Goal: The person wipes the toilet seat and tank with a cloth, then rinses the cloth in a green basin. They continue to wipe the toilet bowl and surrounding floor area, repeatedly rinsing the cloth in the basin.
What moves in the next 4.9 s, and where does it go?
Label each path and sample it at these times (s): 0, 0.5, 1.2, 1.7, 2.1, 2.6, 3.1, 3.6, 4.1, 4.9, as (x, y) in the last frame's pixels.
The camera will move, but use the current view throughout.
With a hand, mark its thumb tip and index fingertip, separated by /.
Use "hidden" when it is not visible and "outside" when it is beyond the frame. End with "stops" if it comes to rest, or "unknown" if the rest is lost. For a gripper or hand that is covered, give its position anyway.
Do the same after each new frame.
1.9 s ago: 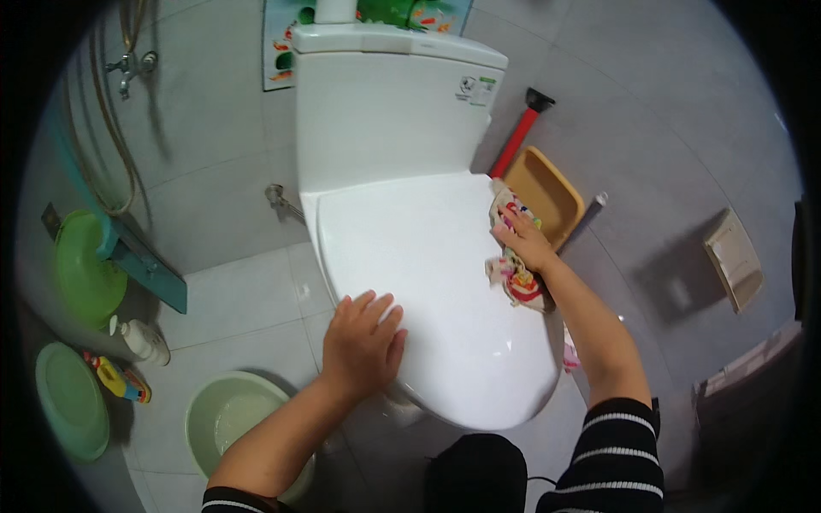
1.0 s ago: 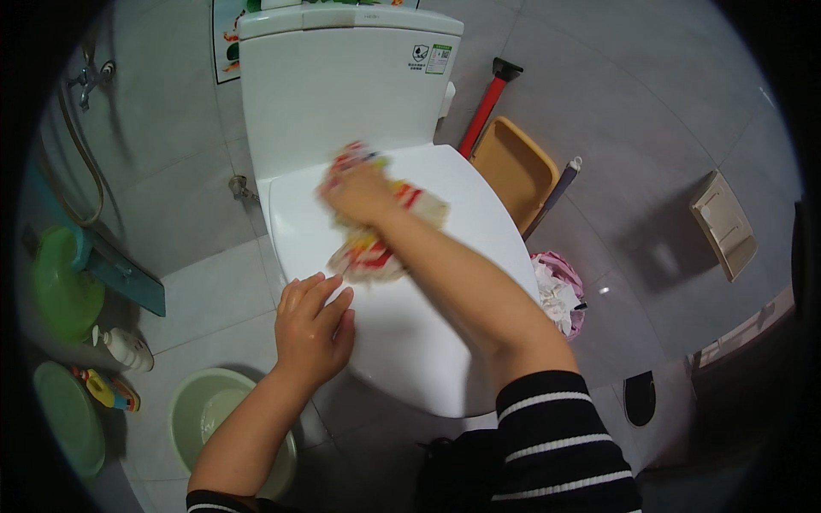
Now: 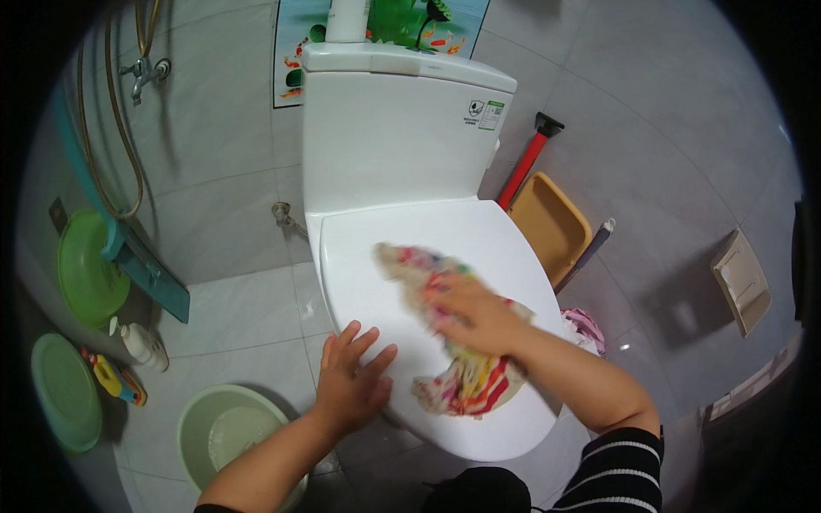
beige cloth with colorful stripes: (459, 333) (367, 274) (497, 315) (434, 410) (572, 388) (381, 338) (384, 354) (332, 254) (299, 279) (396, 113)
left hand: (384, 384)/(392, 353) (386, 381)/(373, 350) (309, 332)/(298, 311) (302, 344)/(308, 323) (338, 363)/(330, 337) (411, 308)/(375, 262) (417, 372)/(378, 303) (303, 189)/(307, 195) (288, 263)/(307, 258) (420, 123)/(430, 100)
right hand: (437, 327)/(423, 295) (312, 258)/(316, 236) (471, 263)/(502, 252) (458, 456)/(432, 441) (585, 411)/(581, 390) (438, 306)/(430, 257) (453, 325)/(448, 274) (458, 320)/(450, 272) (462, 321)/(453, 275) (456, 326)/(452, 279)

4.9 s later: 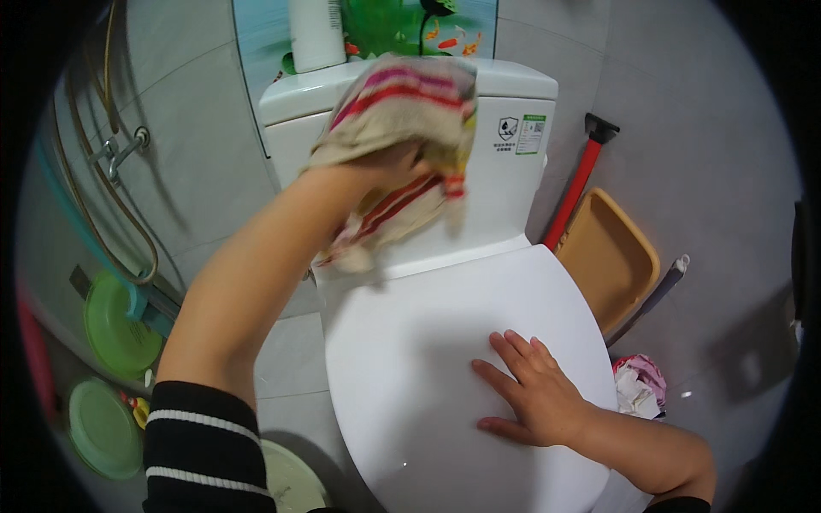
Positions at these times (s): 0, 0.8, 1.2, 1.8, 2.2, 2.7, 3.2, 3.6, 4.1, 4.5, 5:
beige cloth with colorful stripes: (398, 147) (516, 163) (474, 155) (471, 218) (282, 256) (477, 208) (310, 246) (466, 218) (333, 217) (548, 190) (460, 147)
left hand: (430, 157)/(439, 124) (547, 189)/(545, 156) (500, 165)/(505, 132) (508, 244)/(494, 241) (313, 266)/(313, 236) (507, 217)/(499, 211) (355, 262)/(347, 248) (490, 240)/(490, 224) (340, 225)/(350, 187) (556, 139)/(554, 149) (482, 196)/(520, 162)
right hand: (480, 425)/(480, 366) (470, 422)/(471, 362) (472, 420)/(474, 359) (474, 422)/(472, 364) (466, 422)/(468, 361) (464, 425)/(464, 363) (464, 422)/(465, 360) (466, 423)/(466, 359) stops

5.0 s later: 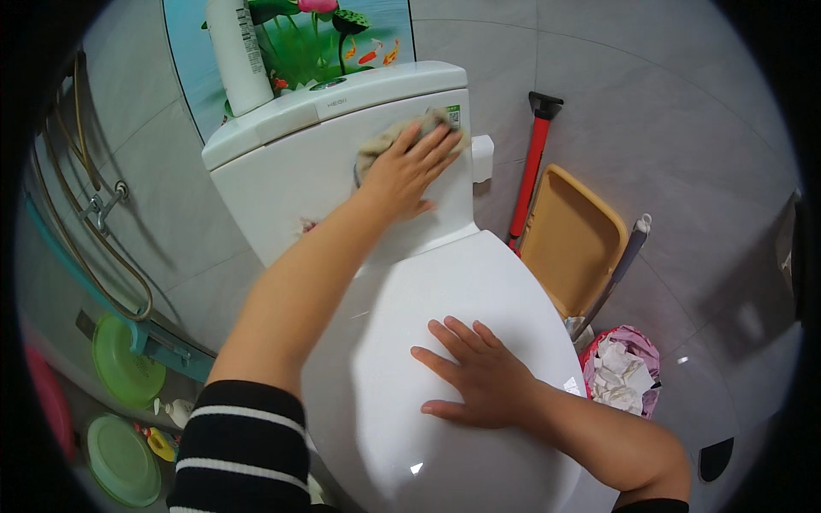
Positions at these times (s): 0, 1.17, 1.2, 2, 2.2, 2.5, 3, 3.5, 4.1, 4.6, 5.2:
beige cloth with colorful stripes: (398, 151) (402, 228) (391, 230) (309, 219) (295, 271) (235, 147) (369, 232) (400, 230) (252, 199) (298, 265) (302, 252)
left hand: (427, 193)/(457, 153) (405, 256)/(426, 248) (394, 262)/(415, 253) (318, 226)/(336, 212) (300, 283)/(318, 276) (233, 122)/(238, 92) (381, 251)/(395, 244) (396, 262)/(417, 258) (268, 211)/(217, 184) (293, 260)/(272, 239) (310, 244)/(264, 220)
right hand: (430, 406)/(425, 348) (431, 408)/(427, 347) (432, 408)/(428, 346) (391, 364)/(393, 300) (386, 365)/(388, 300) unknown

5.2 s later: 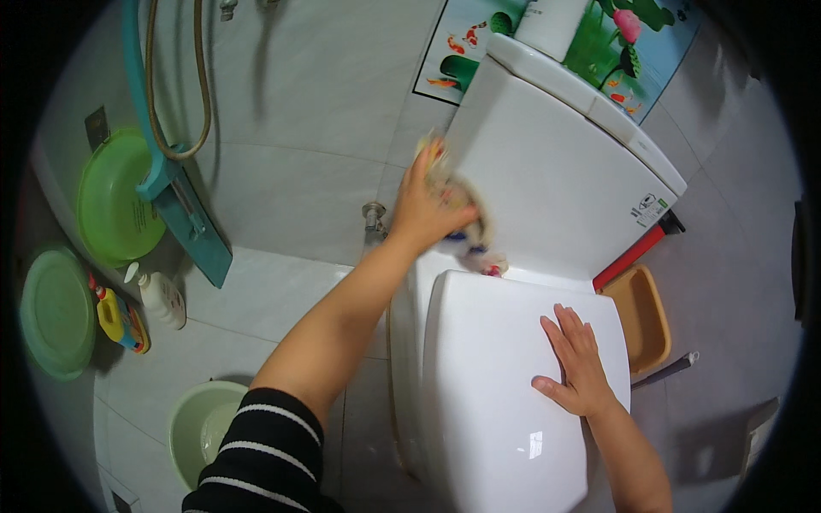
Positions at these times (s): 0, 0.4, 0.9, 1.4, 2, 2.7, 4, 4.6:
beige cloth with colorful stripes: (455, 209) (519, 138) (430, 234) (559, 93) (515, 138) (494, 149) (506, 163) (519, 150)
left hand: (472, 209)/(427, 145) (542, 115)/(477, 55) (454, 234)/(405, 183) (571, 80)/outside (540, 121)/(483, 47) (506, 123)/(447, 99) (531, 144)/(452, 93) (534, 109)/(464, 70)

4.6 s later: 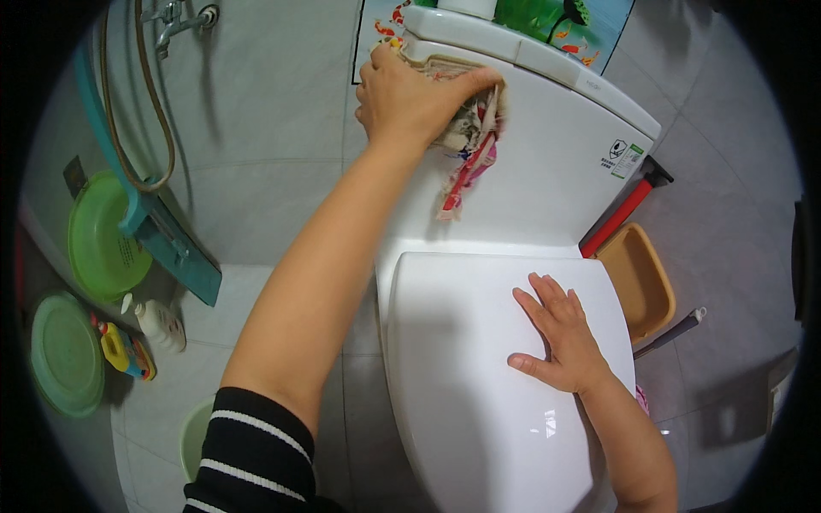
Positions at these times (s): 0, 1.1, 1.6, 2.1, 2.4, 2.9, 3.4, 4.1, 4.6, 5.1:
beige cloth with colorful stripes: (462, 118) (424, 165) (390, 227) (385, 233) (383, 256) (382, 257) (376, 280) (404, 200) (349, 226) (368, 285)
left hand: (468, 73)/(393, 50) (442, 137)/(383, 83) (405, 228)/(367, 188) (389, 234)/(360, 215) (393, 252)/(362, 235) (394, 255)/(365, 238) (387, 270)/(361, 257) (419, 224)/(373, 178) (370, 230)/(329, 196) (384, 297)/(368, 277)

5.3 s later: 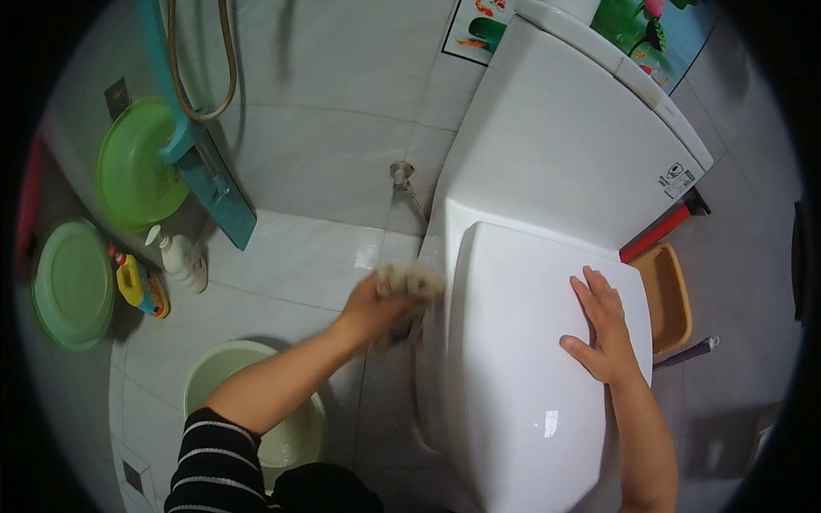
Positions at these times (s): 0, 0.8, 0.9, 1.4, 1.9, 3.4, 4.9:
beige cloth with colorful stripes: (408, 292) (453, 214) (446, 222) (443, 229) (438, 340) (450, 189) (420, 238)
left hand: (418, 282)/(416, 266) (463, 239)/(444, 213) (457, 242)/(439, 219) (461, 252)/(440, 224) (455, 356)/(447, 334) (461, 206)/(441, 186) (431, 247)/(426, 243)
right hand: (557, 344)/(573, 283) (558, 340)/(573, 279) (557, 339)/(571, 278) (563, 340)/(575, 279) (437, 378)/(463, 279) (433, 378)/(465, 271) (436, 369)/(463, 271)

